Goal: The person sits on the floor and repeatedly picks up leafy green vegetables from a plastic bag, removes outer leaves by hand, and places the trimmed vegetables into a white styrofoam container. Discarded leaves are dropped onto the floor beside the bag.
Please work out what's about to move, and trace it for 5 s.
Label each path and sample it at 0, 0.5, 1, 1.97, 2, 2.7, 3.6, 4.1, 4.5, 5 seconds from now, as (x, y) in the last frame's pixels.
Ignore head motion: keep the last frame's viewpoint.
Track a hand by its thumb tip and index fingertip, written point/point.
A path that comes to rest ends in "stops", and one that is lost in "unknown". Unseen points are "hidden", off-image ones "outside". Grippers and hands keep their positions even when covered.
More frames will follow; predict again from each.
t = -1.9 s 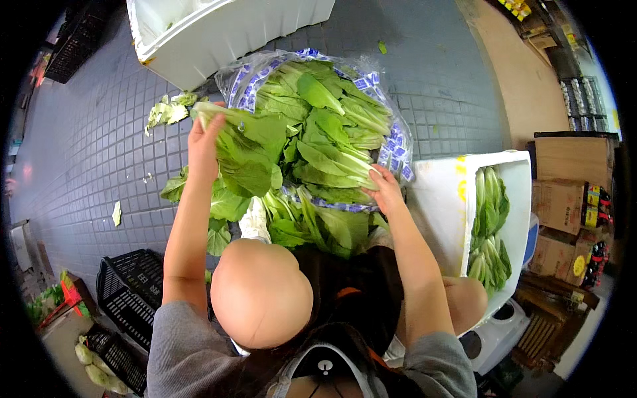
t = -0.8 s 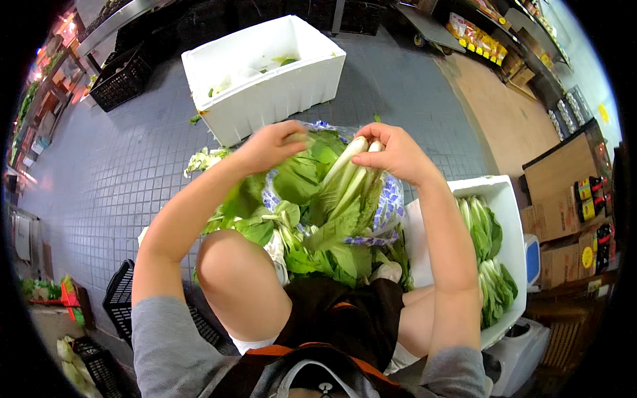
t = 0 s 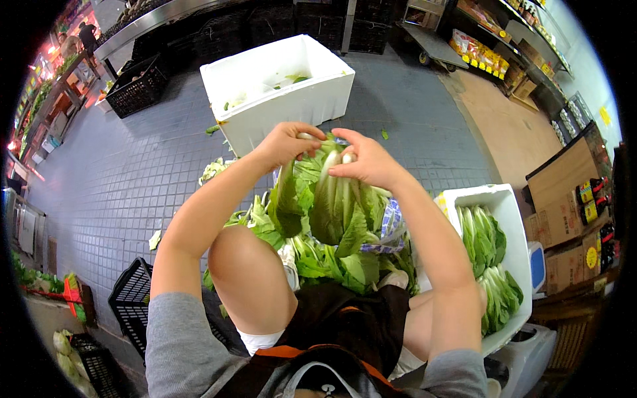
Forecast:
bunch of bok choy: (340, 199) (365, 224) (391, 211) (538, 292) (536, 295) (496, 281) hidden hidden hidden hidden
green bok choy leaf: (286, 194) (246, 193) hidden hidden hidden hidden hidden hidden hidden hidden
bok choy head: hidden hidden hidden hidden hidden hidden (341, 242) (361, 240) (354, 252) (438, 213)
slender bok choy head: hidden hidden hidden hidden hidden hidden hidden hidden (345, 246) (388, 191)
left hand: (318, 146)/(322, 140) (311, 164)/(307, 144) (415, 195)/(423, 163) (494, 193)/(490, 182) (488, 192)/(484, 183) (393, 188)/(389, 185) (315, 212)/(316, 209) (319, 198)/(315, 190) (364, 243)/(361, 238) (384, 171)/(387, 167)
right hand: (334, 172)/(334, 149) (356, 205)/(354, 169) (418, 165)/(423, 150) (538, 295)/(555, 281) (532, 300)/(549, 284) (483, 276)/(492, 264) (364, 233)/(364, 233) (380, 239)/(382, 231) (377, 240)/(379, 238) (467, 195)/(463, 188)

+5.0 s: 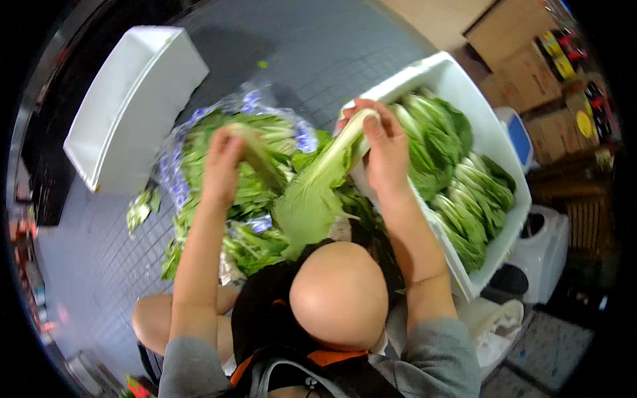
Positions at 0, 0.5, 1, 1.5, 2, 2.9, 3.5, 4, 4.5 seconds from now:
bok choy head: (318, 184) (428, 143) (422, 142) (422, 142) (422, 142) hidden hidden hidden hidden
slender bok choy head: (259, 159) (261, 175) (341, 150) (369, 170) (347, 214) (429, 131) hidden hidden hidden
left hand: (237, 139)/(241, 128) (225, 140)/(233, 130) (316, 118)/(329, 116) (359, 164)/(356, 143) (338, 217)/(349, 206) (253, 159)/(254, 159) (267, 227)/(268, 225) (269, 203)/(266, 189) (233, 189)/(234, 179)
right hand: (371, 117)/(363, 104) (408, 113)/(415, 97) (332, 187)/(350, 126) (362, 187)/(373, 160) (355, 219)/(361, 214) (440, 129)/(441, 114) (291, 179)/(300, 174) (285, 184)/(290, 183) (282, 182)/(284, 167)

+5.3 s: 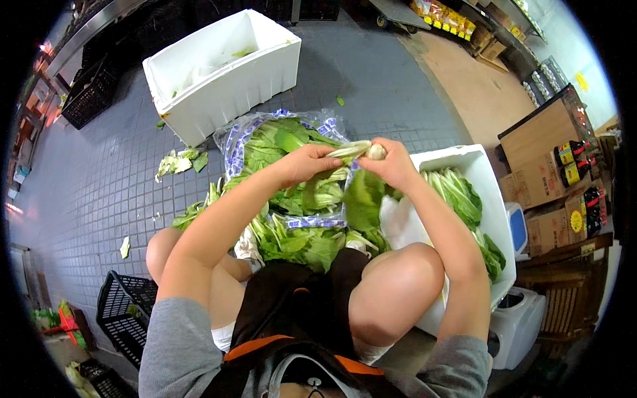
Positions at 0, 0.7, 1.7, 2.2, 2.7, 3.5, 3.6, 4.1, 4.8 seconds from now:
clear plastic bag with blue print: (287, 167) (287, 167) (287, 167) (287, 167) (287, 167) (287, 167) (287, 167) (280, 169) (273, 165)
bunch of bok choy: (364, 181) (401, 203) (427, 162) (525, 200) (453, 203) hidden hidden hidden hidden
left hand: (340, 163)/(343, 164) (346, 177)/(346, 179) (415, 193)/(415, 155) (340, 163)/(344, 137) (246, 179)/(248, 163) (232, 209)/(228, 199) (218, 213)/(216, 207) (228, 206)/(225, 183) (226, 192)/(223, 184)
right hand: (362, 161)/(368, 155) (393, 175)/(396, 171) (419, 169)/(412, 151) (536, 188)/(531, 176) (436, 189)/(454, 184) (322, 197)/(320, 193) (301, 189)/(298, 187) (275, 191)/(263, 174) (255, 191)/(249, 178)

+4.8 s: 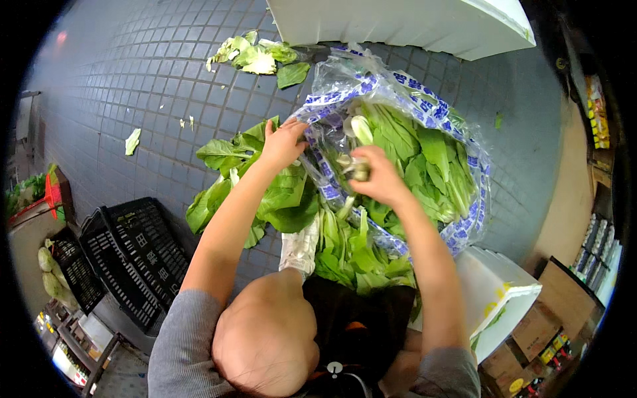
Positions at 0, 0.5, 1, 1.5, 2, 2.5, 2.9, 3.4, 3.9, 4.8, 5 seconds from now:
bunch of bok choy: (358, 174) (351, 168) (343, 175) (280, 177) (315, 201) (307, 202) (288, 208) (294, 216) (268, 220) (310, 215) (319, 214)
bok choy head: hidden hidden (356, 152) (397, 182) (359, 201) (351, 196) (363, 202) (341, 204) (348, 198) (332, 204) (336, 198)
left hand: (305, 143)/(306, 127) (340, 165)/(325, 140) (344, 159)/(341, 140) (265, 126)/(262, 112) (348, 172)/(346, 151) (334, 167)/(333, 152) (315, 170)/(311, 168) (332, 184)/(326, 169) (299, 210)/(297, 199) (300, 142)/(321, 144) (303, 144)/(325, 139)
right hand: (354, 183)/(355, 157) (378, 183)/(382, 166) (352, 163)/(355, 140) (424, 169)/(421, 145) (356, 182)/(358, 160) (355, 182)/(356, 155) (354, 188)/(348, 170) (336, 182)/(328, 174) (348, 198)/(350, 186) (312, 191)/(323, 158) (312, 193)/(327, 158)

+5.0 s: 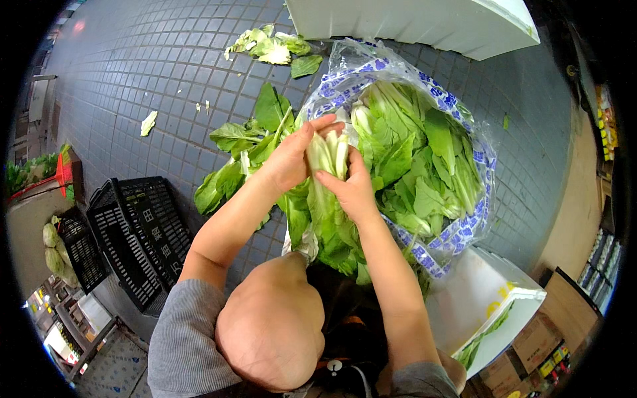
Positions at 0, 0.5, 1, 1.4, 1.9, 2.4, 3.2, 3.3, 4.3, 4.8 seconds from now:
bunch of bok choy: (324, 194) (333, 203) (329, 192) (337, 201) (346, 211) (322, 194) (252, 155) (246, 160) (303, 198) (245, 199)
bok choy head: (341, 179) (362, 172) hidden hidden hidden hidden hidden hidden hidden hidden
bok choy head: (368, 139) (368, 139) (368, 139) (368, 139) (368, 139) (369, 129) (376, 197) (367, 198) (324, 188) (249, 189)
crumpled white paper: (343, 119) (343, 119) (343, 119) (343, 119) (343, 119) (343, 119) (366, 155) (356, 154) (218, 128) (218, 128)
left hand: (312, 123)/(335, 122) (332, 156)/(331, 142) (328, 155)/(317, 150) (323, 150)/(324, 140) (295, 155)/(269, 117) (319, 157)/(329, 151) (284, 160)/(261, 118) (273, 160)/(239, 114) (318, 184)/(309, 144) (208, 185)/(232, 140)
right hand: (319, 171)/(335, 141) (346, 167)/(356, 147) (320, 180)/(340, 147) (337, 180)/(338, 155) (343, 189)/(354, 166) (350, 133)/(369, 112) (386, 172)/(407, 114) (380, 170)/(404, 108) (330, 160)/(332, 136) (294, 166)/(314, 140)

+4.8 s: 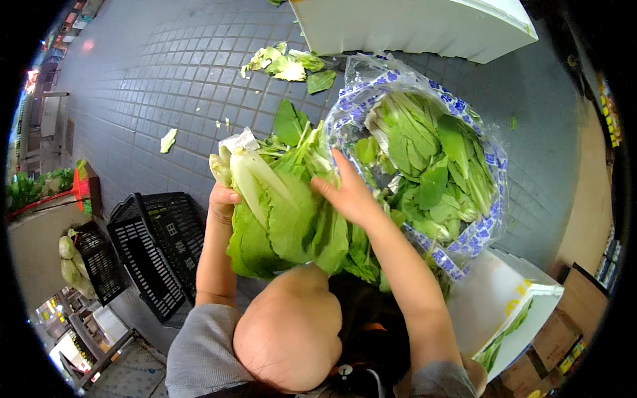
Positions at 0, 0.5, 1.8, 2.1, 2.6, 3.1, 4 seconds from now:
clear plastic bag with blue print: (418, 164) (418, 164) (418, 164) (418, 164) (415, 167) (415, 161) (415, 151)
bunch of bok choy: (271, 211) (388, 205) (517, 304) (515, 312) hidden hidden hidden
bok choy head: (279, 199) (440, 227) hidden hidden hidden hidden hidden
bok choy head: hidden hidden hidden hidden (416, 131) (405, 131) (405, 182)
left hand: (236, 197)/(256, 154) (415, 172)/(410, 130) (414, 216)/(407, 177) (377, 219)/(378, 189) (403, 96)/(401, 70) (383, 93)/(385, 78) (397, 142)/(397, 130)
right hand: (317, 178)/(334, 153) (370, 223)/(441, 136) (520, 291)/(538, 285) (554, 306)/(561, 302) (448, 148)/(441, 134) (419, 110)/(431, 96) (408, 156)/(399, 160)

